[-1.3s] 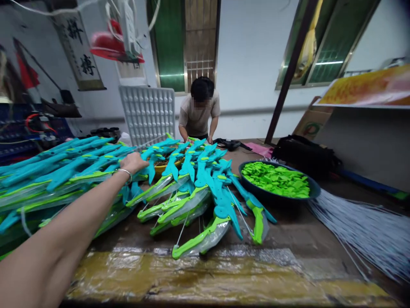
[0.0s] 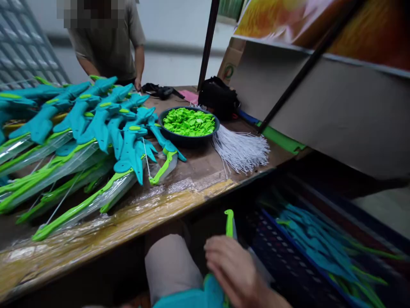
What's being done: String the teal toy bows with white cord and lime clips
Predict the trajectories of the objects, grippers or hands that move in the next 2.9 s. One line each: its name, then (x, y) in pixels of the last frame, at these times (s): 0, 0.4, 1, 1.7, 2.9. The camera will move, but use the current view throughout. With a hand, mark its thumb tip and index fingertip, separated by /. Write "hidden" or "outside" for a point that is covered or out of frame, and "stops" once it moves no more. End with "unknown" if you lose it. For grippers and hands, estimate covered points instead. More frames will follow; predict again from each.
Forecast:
teal toy bow with lime limbs: (189, 298) hidden hidden outside outside
small lime clip: hidden hidden (188, 122) outside outside
right hand: (212, 259)/(202, 257) (194, 129)/(196, 127) (186, 112)/(189, 122) outside outside

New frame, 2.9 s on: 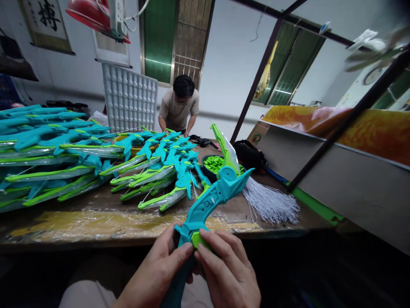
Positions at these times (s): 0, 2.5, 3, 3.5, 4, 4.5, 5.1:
teal toy bow with lime limbs: (189, 238) (102, 208) (131, 203) (154, 204) (162, 204) (159, 208) (157, 208)
small lime clip: hidden (210, 161) (153, 209) (172, 203) (173, 202) (167, 206) (163, 208)
left hand: (196, 240)/(195, 234) (110, 198)/(130, 193) (132, 193)/(151, 205) (143, 198)/(157, 237) (143, 193)/(157, 234) (136, 198)/(150, 232) (143, 200)/(155, 233)
right hand: (206, 253)/(197, 249) (202, 151)/(202, 155) (161, 213)/(148, 209) (162, 213)/(159, 198) (159, 214)/(156, 203) (155, 217)/(139, 207) (150, 214)/(140, 210)

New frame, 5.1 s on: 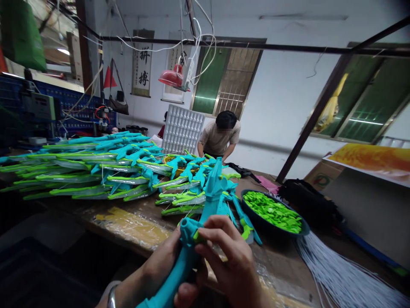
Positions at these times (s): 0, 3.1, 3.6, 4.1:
teal toy bow with lime limbs: (190, 233) outside outside outside
small lime clip: (196, 235) outside outside outside
right hand: (202, 239)/(197, 233) outside unknown

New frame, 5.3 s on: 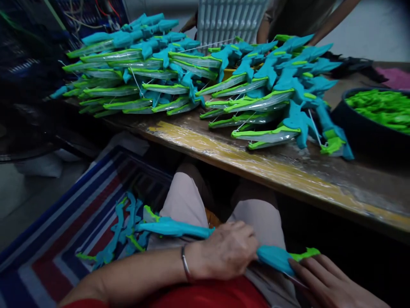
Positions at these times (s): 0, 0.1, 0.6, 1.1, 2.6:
teal toy bow with lime limbs: (221, 239) (219, 240) (224, 235) (224, 233) (302, 261)
left hand: (259, 255)/(256, 250) (248, 238)/(246, 233) (170, 227)/(173, 231) (174, 216)/(178, 217) outside

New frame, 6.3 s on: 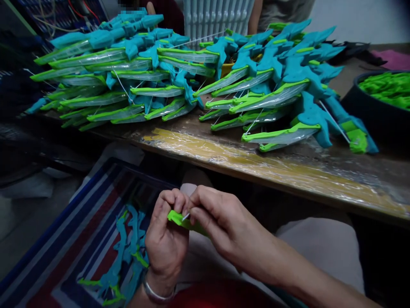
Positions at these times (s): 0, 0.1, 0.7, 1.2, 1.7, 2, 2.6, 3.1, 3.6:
teal toy bow with lime limbs: (205, 233) (198, 229) (176, 224) (198, 237) (272, 279) (267, 278) (272, 283) (269, 281) (241, 271)
white cord: (186, 217) (184, 219) (179, 224) (190, 204) (200, 185) (201, 196) (203, 204) (200, 204) hidden
left hand: (168, 199)/(173, 209) (169, 199)/(172, 212) (168, 201)/(172, 210) (175, 192)/(185, 202) (189, 188)/(198, 195) (198, 199)/(198, 204) (203, 204)/(204, 208) (201, 202)/(202, 207) (205, 206)/(203, 213)
right hand: (192, 207)/(197, 224) (190, 209)/(197, 226) (184, 219)/(186, 232) (189, 216)/(182, 223) (205, 175)/(202, 182) (209, 185)/(207, 191) (197, 206)/(206, 205) (196, 209)/(206, 212) (209, 208)/(208, 222)

